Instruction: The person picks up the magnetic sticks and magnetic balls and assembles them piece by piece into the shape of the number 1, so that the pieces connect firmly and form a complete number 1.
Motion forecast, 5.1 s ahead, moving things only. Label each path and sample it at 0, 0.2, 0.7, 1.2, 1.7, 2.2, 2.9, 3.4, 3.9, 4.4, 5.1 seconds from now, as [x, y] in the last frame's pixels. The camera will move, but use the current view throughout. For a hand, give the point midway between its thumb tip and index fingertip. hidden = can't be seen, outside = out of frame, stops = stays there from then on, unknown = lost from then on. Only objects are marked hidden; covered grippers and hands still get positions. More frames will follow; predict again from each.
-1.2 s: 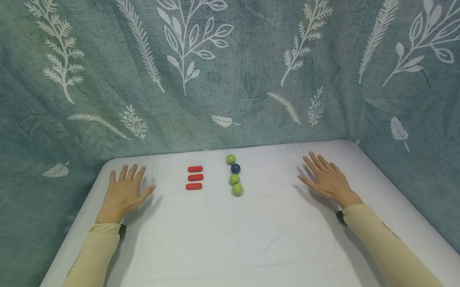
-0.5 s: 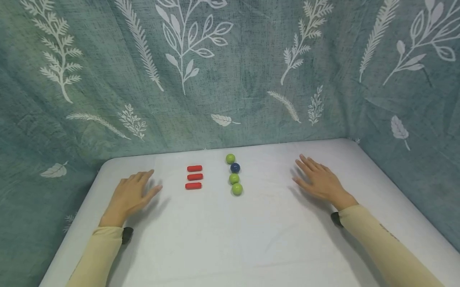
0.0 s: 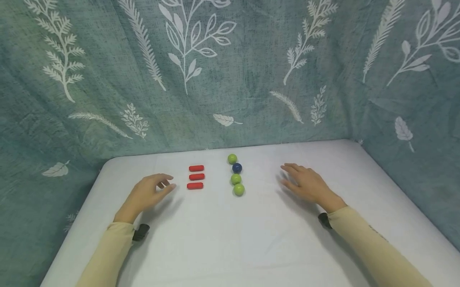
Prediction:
red magnetic stick: [195, 186] [195, 186] [195, 186] [195, 186] [195, 186] [196, 186] [197, 186] [197, 187] [198, 187] [201, 188] [208, 193]
left hand: [182, 182] [187, 182] [196, 183] [200, 183] [202, 184] [202, 186] [203, 187] [203, 188] [203, 188] [208, 188] [216, 191]
right hand: [285, 173] [279, 176] [261, 183] [250, 184] [245, 187] stops

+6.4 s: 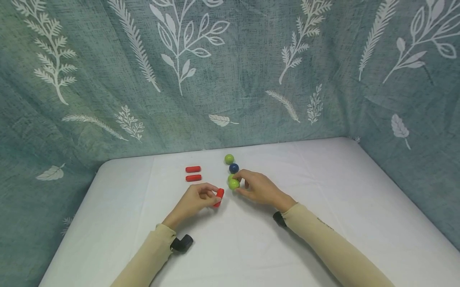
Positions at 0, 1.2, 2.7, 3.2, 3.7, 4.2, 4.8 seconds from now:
red magnetic stick: [218, 197] [227, 200] [229, 201] stops
left hand: [225, 194] [233, 197] [234, 198] stops

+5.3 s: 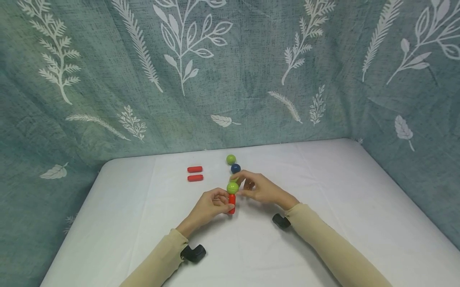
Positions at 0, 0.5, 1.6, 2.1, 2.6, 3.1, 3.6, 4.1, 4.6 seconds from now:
red magnetic stick: [232, 203] [232, 203] [231, 203] [231, 202] [230, 203] [230, 202] [228, 195] [225, 188] [226, 189]
green magnetic ball: [233, 187] [233, 188] [232, 188] [232, 187] [231, 187] [230, 186] [228, 179] [225, 173] [225, 173]
green magnetic ball: [234, 180] [234, 180] [235, 178] [234, 179] [236, 179] [237, 182] [236, 188] [234, 198] [230, 205]
left hand: [236, 201] [237, 200] [236, 199] [236, 199] [236, 199] [235, 198] [233, 192] [231, 186] [230, 186]
right hand: [240, 186] [244, 180] [241, 178] [241, 178] [241, 178] [242, 181] [242, 187] [240, 197] [236, 203]

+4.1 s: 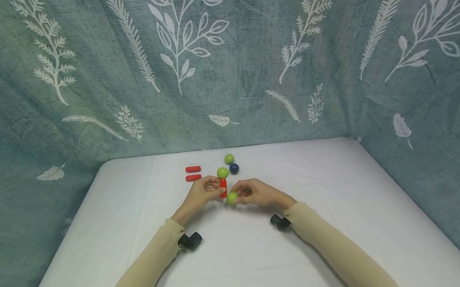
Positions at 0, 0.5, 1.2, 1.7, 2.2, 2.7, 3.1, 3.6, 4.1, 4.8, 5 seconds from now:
green magnetic ball: [232, 198] [228, 205] stops

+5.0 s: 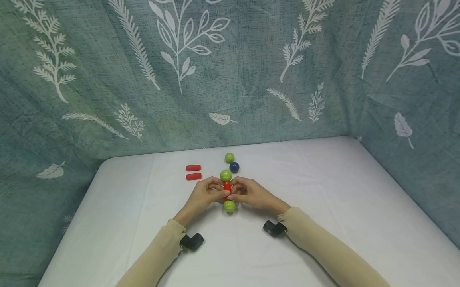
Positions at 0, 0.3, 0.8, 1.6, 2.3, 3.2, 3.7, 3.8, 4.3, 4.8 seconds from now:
left hand: [232, 187] [233, 187] [233, 188] [233, 189] [216, 176] [199, 175] [201, 177] [202, 177] [203, 180] [207, 182]

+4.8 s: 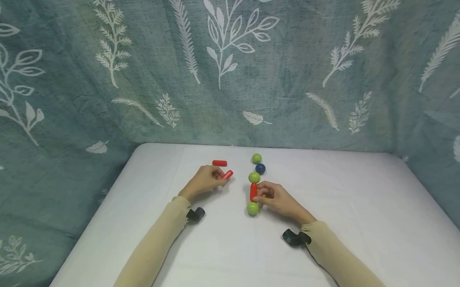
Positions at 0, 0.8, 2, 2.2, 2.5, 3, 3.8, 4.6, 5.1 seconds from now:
red magnetic stick: [254, 192] [253, 192] [256, 184] [258, 180] [258, 175] [258, 175] [256, 177] stops
red magnetic stick: [227, 175] [232, 178] [243, 194] [243, 192] [243, 193] [247, 201] [252, 207] [252, 210] [252, 211]
green magnetic ball: [254, 178] [254, 177] [258, 169] [261, 166] [260, 162] [262, 161] [256, 163] stops
green magnetic ball: [253, 208] [253, 208] [253, 200] [255, 195] [255, 190] [256, 190] [256, 192] stops
left hand: [231, 179] [237, 180] [247, 193] [247, 193] [247, 193] [251, 201] [257, 206] [257, 208] [257, 210]
right hand: [258, 194] [259, 194] [261, 186] [263, 183] [263, 177] [264, 177] [262, 178] [260, 181] [260, 182]

